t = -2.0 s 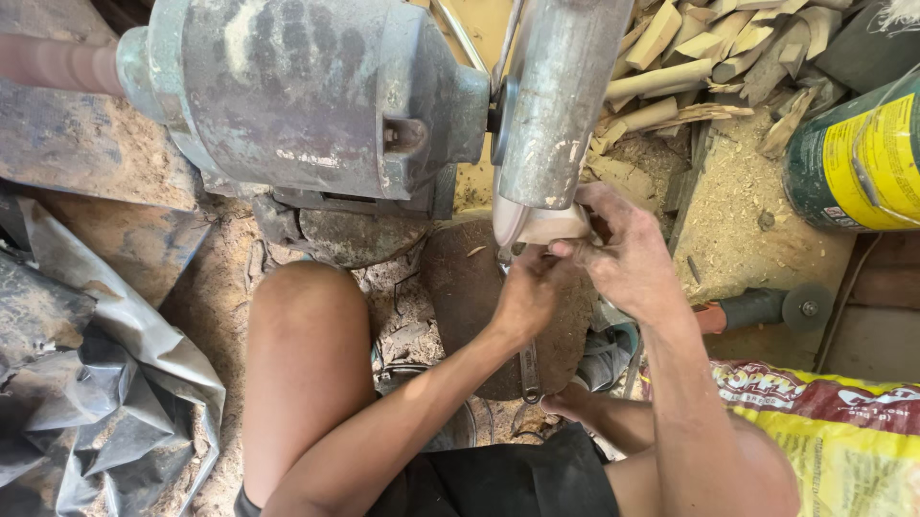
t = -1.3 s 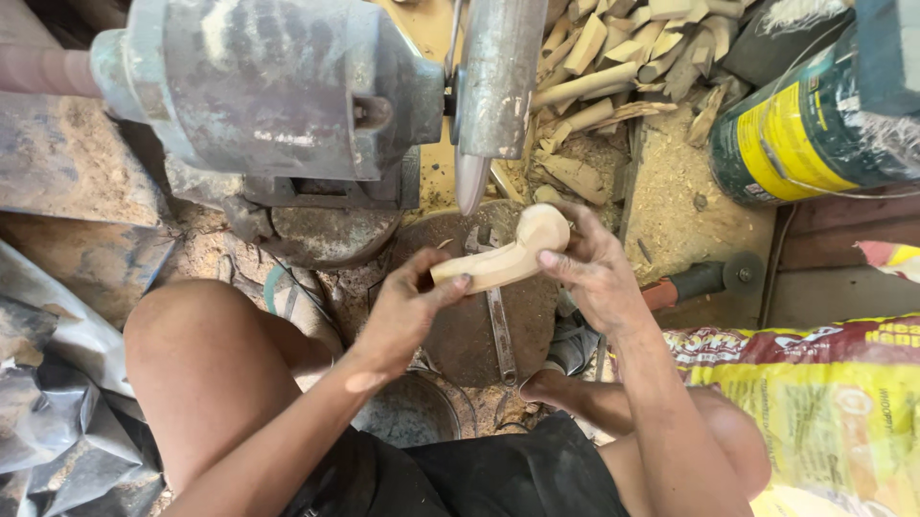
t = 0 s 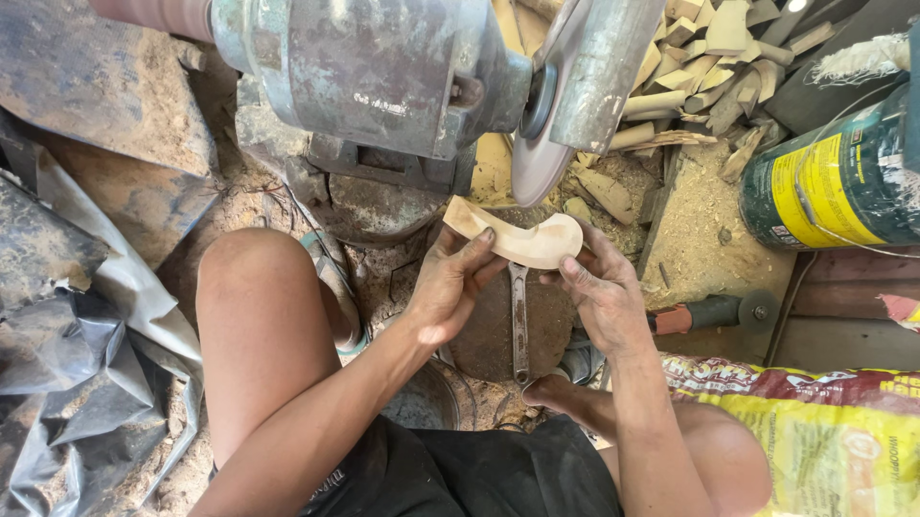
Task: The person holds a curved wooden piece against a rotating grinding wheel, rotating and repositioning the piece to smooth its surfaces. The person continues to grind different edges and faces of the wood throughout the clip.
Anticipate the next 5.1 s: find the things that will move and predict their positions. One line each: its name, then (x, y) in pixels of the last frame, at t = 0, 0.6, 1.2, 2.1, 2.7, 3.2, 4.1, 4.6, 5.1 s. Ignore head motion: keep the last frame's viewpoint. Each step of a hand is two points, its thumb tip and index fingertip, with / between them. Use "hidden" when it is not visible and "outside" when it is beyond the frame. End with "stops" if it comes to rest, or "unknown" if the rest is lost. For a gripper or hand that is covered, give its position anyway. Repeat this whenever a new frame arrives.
curved wooden piece: (517, 244) (526, 223) (525, 221) (518, 230) (532, 221) (527, 220) (510, 234) (523, 228) (522, 221)
left hand: (489, 234)/(483, 216) (494, 213)/(505, 212) (495, 210)/(510, 213) (486, 215)/(495, 212) (502, 209)/(515, 211) (497, 207)/(511, 212) (485, 218)/(481, 207) (502, 215)/(497, 211) (499, 204)/(505, 209)
right hand: (566, 259)/(566, 218) (570, 231)/(575, 187) (563, 229)/(576, 182) (552, 246)/(572, 200) (570, 225)/(585, 181) (561, 227)/(581, 183) (543, 263)/(564, 213) (562, 243)/(574, 198) (558, 233)/(574, 192)

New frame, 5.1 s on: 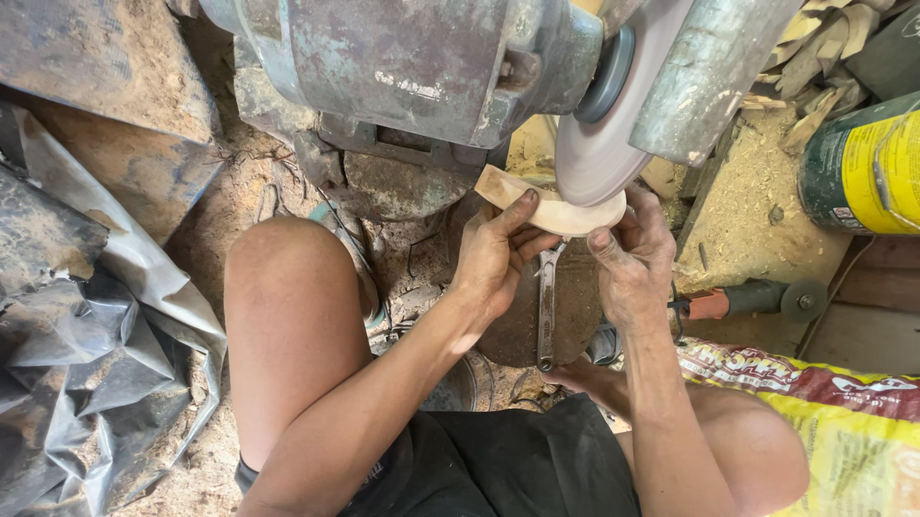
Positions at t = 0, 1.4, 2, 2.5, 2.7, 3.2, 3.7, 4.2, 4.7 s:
curved wooden piece: (552, 214) (556, 230) (567, 232) (564, 231) (554, 228) (552, 226) (546, 228) (542, 228) (556, 237)
left hand: (528, 194)/(531, 196) (514, 214)/(511, 201) (554, 273)/(543, 222) (560, 273)/(543, 227) (549, 266)/(531, 223) (547, 263)/(530, 219) (541, 261)/(520, 221) (537, 261)/(518, 224) (550, 276)/(531, 244)
right hand: (598, 235)/(613, 182) (617, 240)/(616, 195) (598, 233)/(614, 181) (597, 221)/(603, 176) (590, 219)/(599, 178) (590, 218)/(598, 174) (583, 220)/(593, 179) (575, 221)/(588, 183) (588, 227)/(588, 188)

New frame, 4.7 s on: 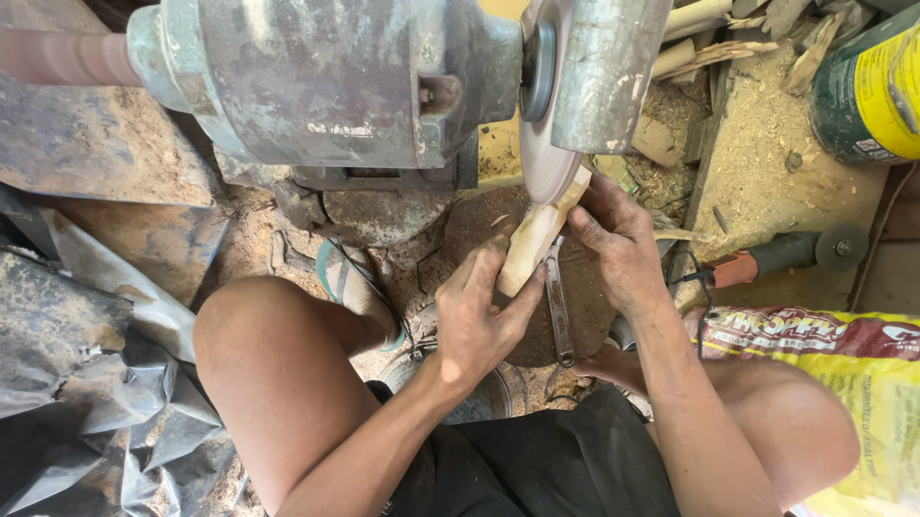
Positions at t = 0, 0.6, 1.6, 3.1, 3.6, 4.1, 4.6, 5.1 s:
curved wooden piece: (542, 228) (530, 220) (552, 244) (560, 221) (548, 216) (540, 218) (535, 225) (513, 229)
left hand: (540, 272)/(512, 243) (532, 258)/(503, 225) (516, 322)/(551, 291) (570, 289)/(538, 219) (530, 240)/(515, 212) (502, 220)/(495, 209) (502, 221)/(494, 204) (471, 208)/(489, 203)
right hand: (574, 213)/(575, 167) (565, 204)/(570, 159) (580, 254)/(577, 186) (601, 189)/(587, 155) (606, 194)/(595, 155) (602, 196)/(597, 164) (589, 231)/(594, 183) (565, 258)/(557, 228)

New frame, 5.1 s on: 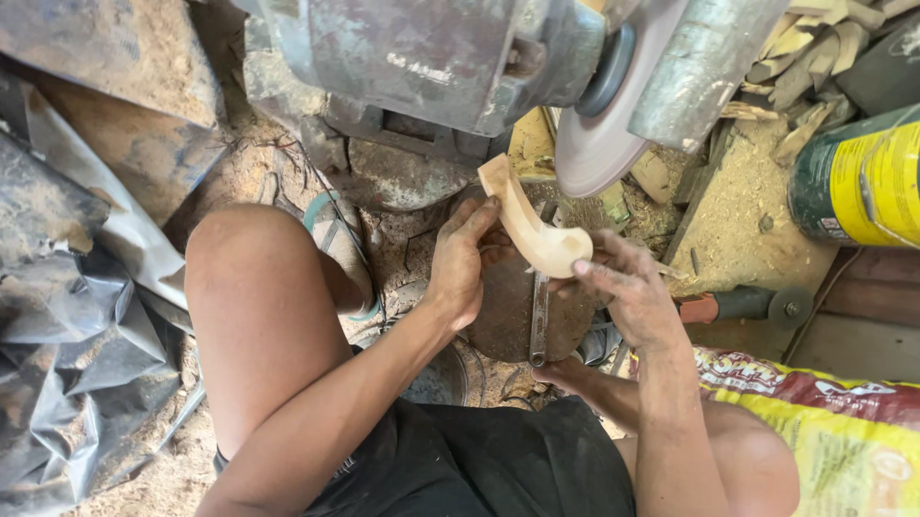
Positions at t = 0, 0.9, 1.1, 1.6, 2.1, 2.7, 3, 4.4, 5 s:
curved wooden piece: (528, 230) (532, 233) (529, 231) (546, 266) (588, 222) (587, 211) (586, 212) (581, 211) (573, 217)
left hand: (493, 200)/(507, 202) (516, 234)/(505, 203) (505, 225)/(494, 192) (528, 250)/(537, 231) (549, 268)/(547, 242) (559, 231)/(545, 205) (562, 226)/(546, 201) (561, 220)/(558, 205) (551, 230)/(543, 215)
right hand: (574, 265)/(567, 238) (569, 286)/(586, 241) (564, 297)/(579, 252) (556, 290)/(542, 249) (598, 244)/(587, 213) (619, 203)/(613, 166) (619, 197)/(613, 163) (618, 183)/(604, 159) (602, 200)/(589, 176)

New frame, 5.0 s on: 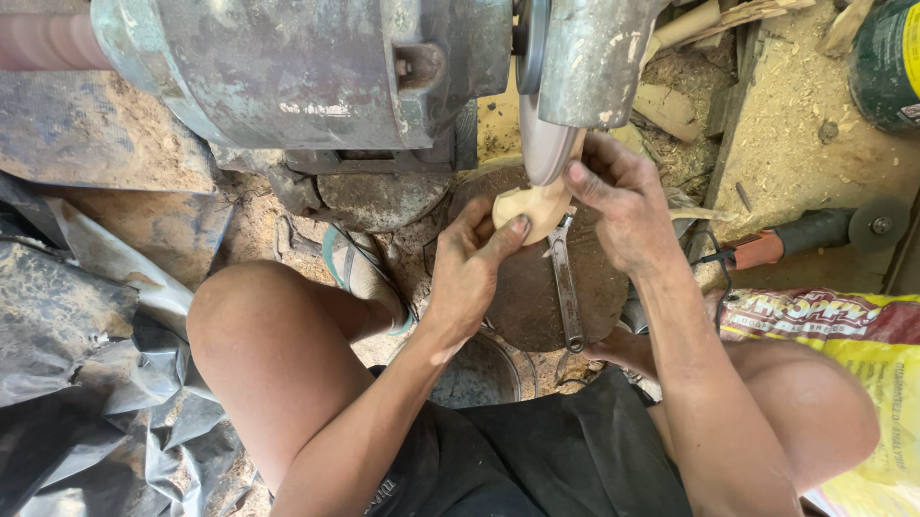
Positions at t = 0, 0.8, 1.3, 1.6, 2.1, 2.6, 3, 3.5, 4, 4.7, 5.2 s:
curved wooden piece: (548, 200) (557, 192) (549, 207) (559, 193) (552, 198) (548, 210) (589, 271) (554, 221) (537, 195) (527, 199) (518, 203)
left hand: (522, 221)/(518, 202) (534, 206)/(533, 196) (528, 228)/(521, 206) (539, 215)/(528, 192) (529, 215)/(526, 205) (523, 234)/(521, 217) (533, 261)/(538, 208) (526, 255)/(520, 228) (501, 218)/(494, 202) (484, 215)/(480, 204) (478, 212)/(472, 203)
right hand: (571, 176)/(559, 147) (583, 149)/(566, 124) (579, 179)/(564, 149) (591, 156)/(575, 130) (577, 159)/(561, 135) (568, 183)/(552, 159) (601, 237)/(553, 228) (602, 201)/(599, 154) (585, 179)/(584, 131) (571, 187)/(571, 146) (564, 198)/(564, 158)

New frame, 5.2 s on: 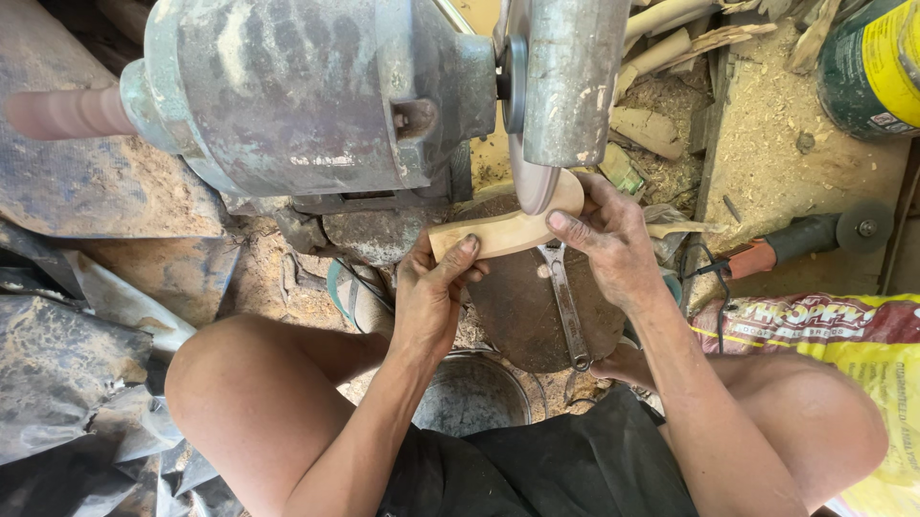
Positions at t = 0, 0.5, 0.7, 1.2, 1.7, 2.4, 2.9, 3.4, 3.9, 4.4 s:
curved wooden piece: (510, 231) (526, 228) (520, 223) (516, 228) (512, 243) (556, 262) (564, 222) (557, 211) (552, 217) (548, 224)
left hand: (471, 243)/(466, 233) (489, 243)/(480, 231) (481, 240)/(473, 228) (473, 236)/(466, 223) (474, 248)/(457, 229) (527, 276)/(530, 256) (547, 254)/(543, 231) (540, 229)/(538, 220) (534, 232)/(533, 221) (526, 241)/(528, 230)
right hand: (554, 225)/(553, 184) (571, 220)/(573, 175) (564, 213)/(564, 169) (556, 221)/(558, 179) (565, 245)/(556, 214) (560, 280)/(543, 243) (593, 194)/(569, 161) (582, 165)/(563, 148) (574, 171)/(555, 155) (568, 187)/(549, 164)

